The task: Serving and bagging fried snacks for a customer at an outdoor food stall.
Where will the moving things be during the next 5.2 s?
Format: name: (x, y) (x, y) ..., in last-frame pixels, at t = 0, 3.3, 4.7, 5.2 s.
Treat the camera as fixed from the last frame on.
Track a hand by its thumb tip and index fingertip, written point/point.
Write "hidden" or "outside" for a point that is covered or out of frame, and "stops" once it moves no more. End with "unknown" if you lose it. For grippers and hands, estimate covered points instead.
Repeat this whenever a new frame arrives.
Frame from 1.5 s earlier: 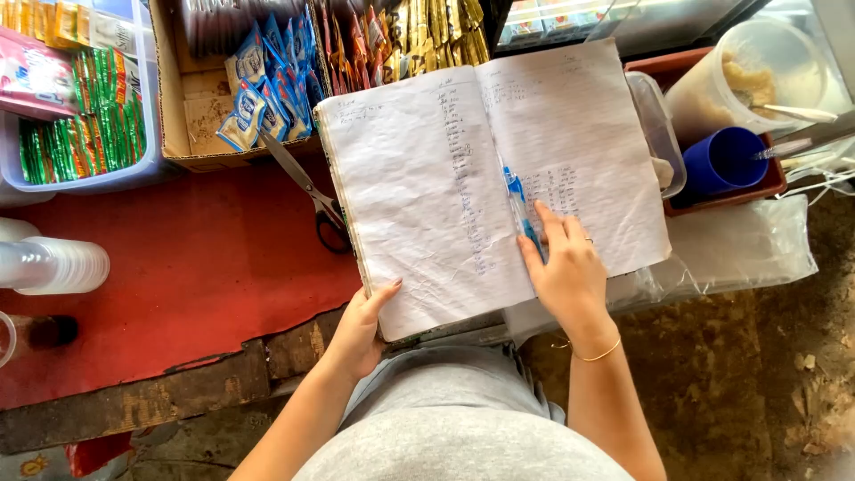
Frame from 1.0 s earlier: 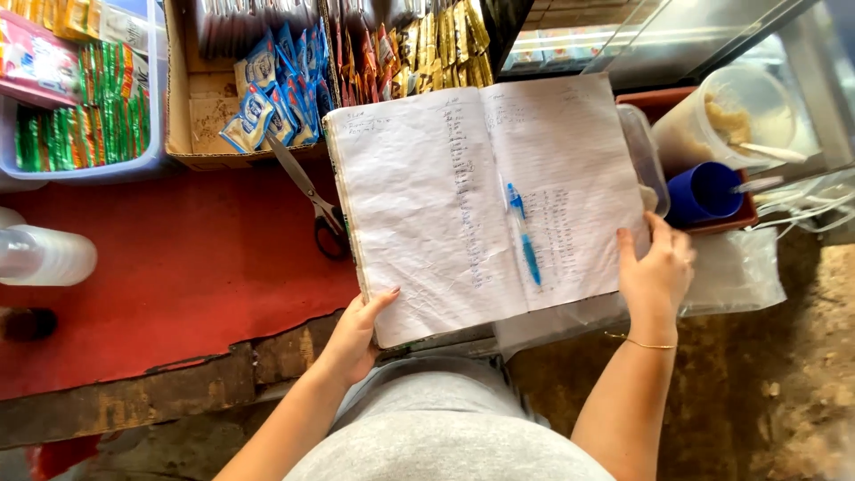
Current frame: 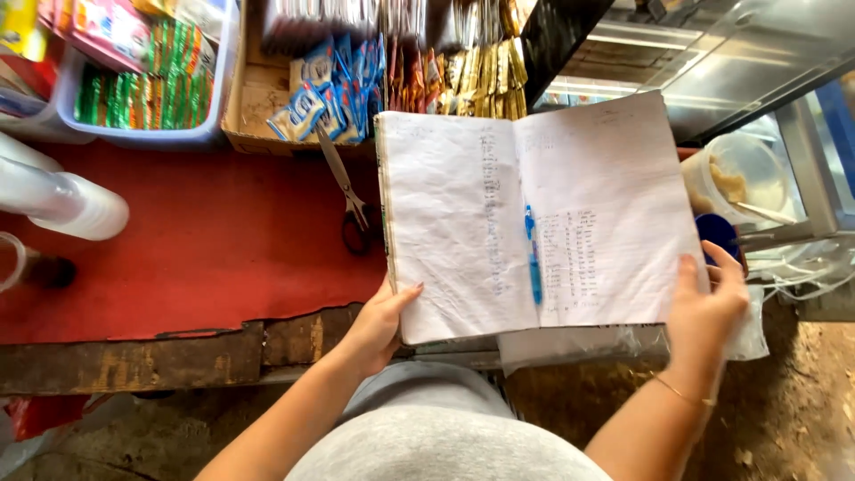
right hand: (680, 260)/(702, 251) (738, 434)/(756, 364) outside/(793, 453) outside

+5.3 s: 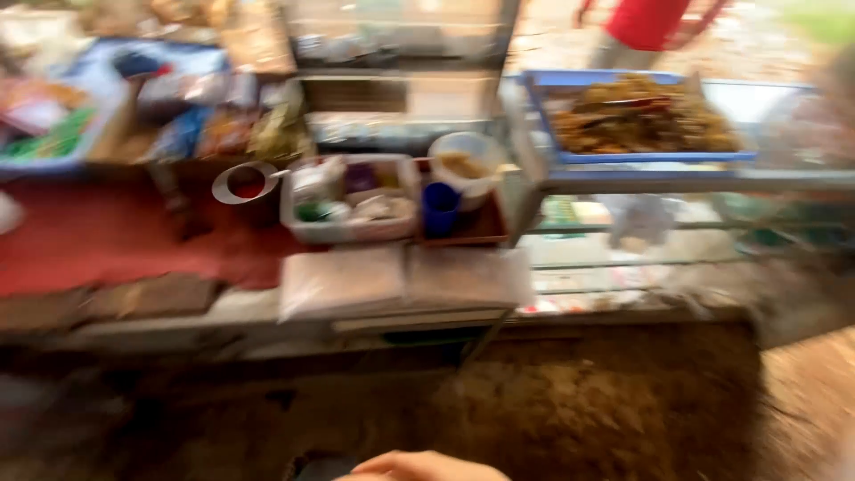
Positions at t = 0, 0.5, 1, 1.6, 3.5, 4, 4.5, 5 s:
small clear plastic bag of coffee: hidden hidden hidden hidden (190, 71) (106, 174) (8, 314) outside
small clear plastic bag of coffee: hidden hidden hidden hidden (201, 81) (133, 191) (116, 194) (116, 194)
right hand: (396, 474)/(363, 472) outside outside (149, 297)/(140, 288) (184, 77)/(188, 79) (126, 167)/(124, 160) (38, 289)/(25, 283) outside

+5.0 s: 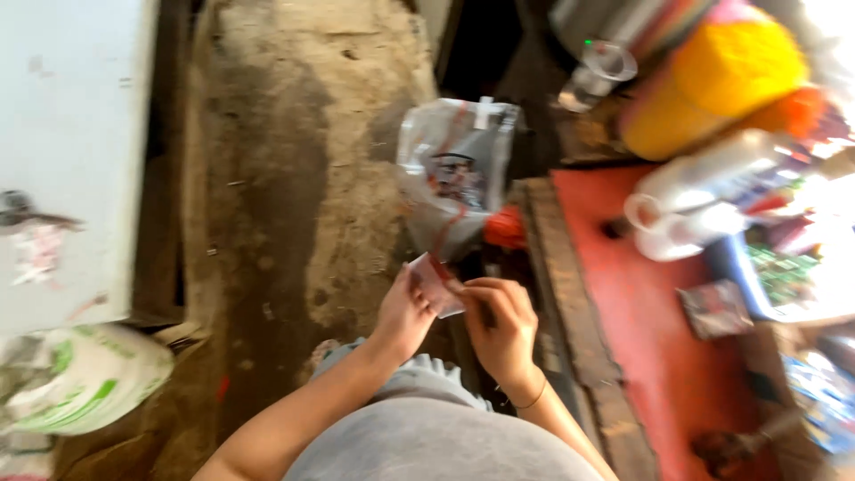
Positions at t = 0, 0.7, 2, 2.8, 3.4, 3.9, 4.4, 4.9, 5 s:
small clear plastic bag of coffee: (436, 285) (398, 178) (440, 102) (471, 65) outside outside stops
left hand: (402, 272)/(416, 275) (377, 184)/(400, 187) (431, 100)/(453, 73) (464, 39)/(466, 47) outside outside stops
right hand: (470, 297)/(472, 292) (405, 158)/(412, 132) (436, 126)/(442, 123) (483, 81)/(494, 80) outside (584, 3)/outside stops

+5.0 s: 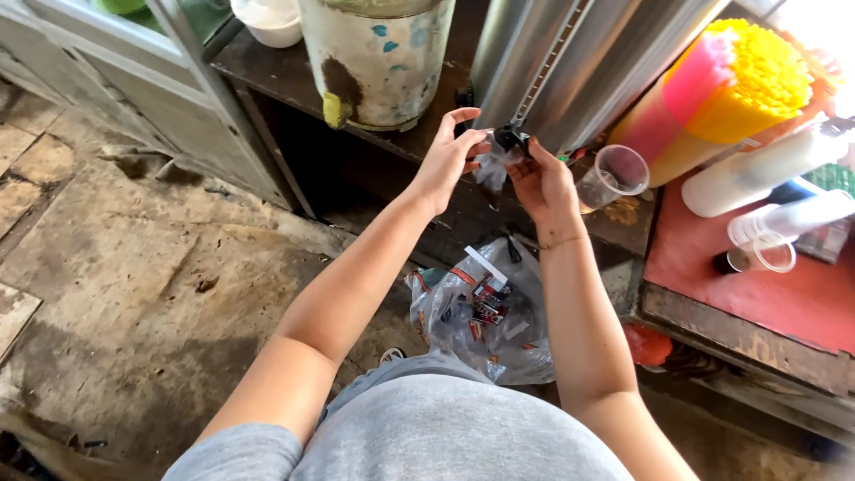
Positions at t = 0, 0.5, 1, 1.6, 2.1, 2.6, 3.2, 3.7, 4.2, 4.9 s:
small clear plastic bag of coffee: (492, 171) (488, 169) (494, 169) (508, 220) (538, 290) (671, 370) (694, 438) outside outside (753, 408)
left hand: (482, 133)/(479, 116) (478, 127)/(474, 111) (486, 136)/(479, 118) (491, 203)/(493, 193) (524, 277)/(540, 270) unknown
right hand: (536, 139)/(529, 139) (534, 134)/(527, 136) (547, 130)/(538, 140) (537, 228)/(539, 228) (555, 300)/(573, 284) (691, 375)/(706, 367) outside outside outside (804, 443)/(831, 451)

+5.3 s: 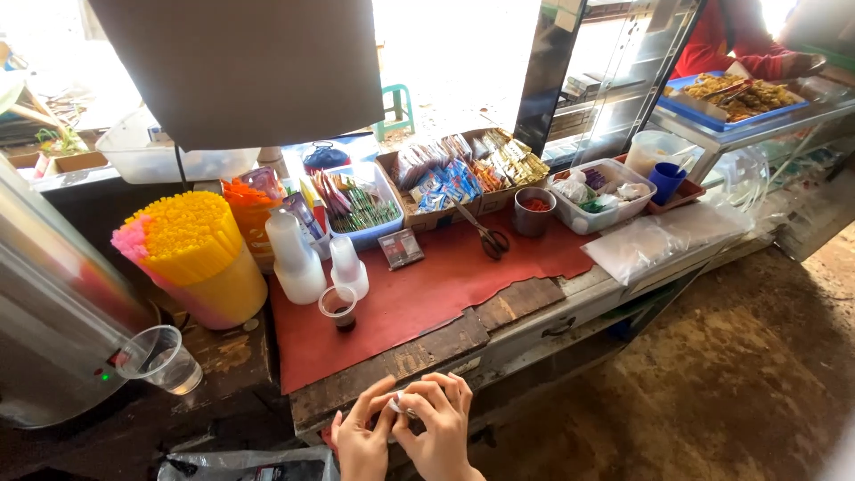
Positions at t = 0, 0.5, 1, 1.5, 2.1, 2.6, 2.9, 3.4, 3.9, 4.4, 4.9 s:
small clear plastic bag of coffee: (399, 406) (397, 419) (404, 397) (440, 414) (411, 433) (401, 308) (394, 316) stops
small clear plastic bag of coffee: (401, 249) (401, 249) (401, 249) (401, 249) (401, 249) (401, 249) (394, 269) (407, 261) (336, 436) (286, 477) outside
left hand: (397, 406)/(396, 392) (388, 427)/(385, 415) (401, 400)/(399, 382) (429, 414)/(435, 418) (422, 435)/(417, 428) outside/(366, 462) outside outside/(359, 480) (317, 447)/(338, 424) (280, 475)/(302, 456) outside/(266, 480)
right hand: (401, 412)/(404, 403) (405, 432)/(406, 416) (405, 409)/(406, 391) (437, 396)/(443, 394) (419, 423)/(418, 418) (402, 304)/(413, 300) (396, 258)/(409, 251) (421, 262)/(423, 257) (350, 450)/(353, 433) (295, 466)/(300, 462) outside

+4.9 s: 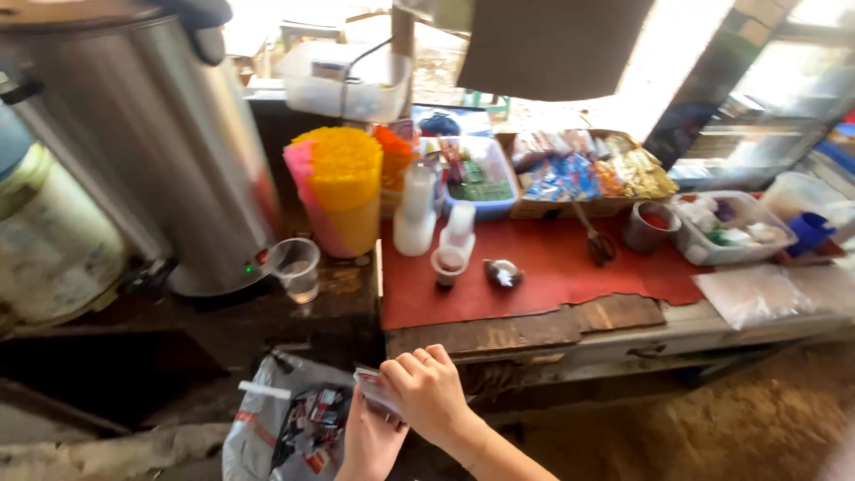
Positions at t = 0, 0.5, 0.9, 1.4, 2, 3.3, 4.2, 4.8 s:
small clear plastic bag of coffee: (378, 393) (264, 477) outside (125, 473) (142, 435) (109, 358) (117, 361) (114, 369)
left hand: (390, 398)/(387, 383) (280, 480)/(282, 462) outside/(257, 455) (168, 467)/(168, 422) (183, 417)/(195, 420) (128, 328)/(150, 317) (136, 322)/(150, 313) (150, 325)/(164, 318)
right hand: (386, 377)/(393, 374) (363, 435)/(372, 420) (270, 470)/(269, 461) (226, 458)/(223, 447) (208, 422)/(214, 423) (202, 299)/(196, 308) (200, 294)/(197, 304) (186, 294)/(191, 307)

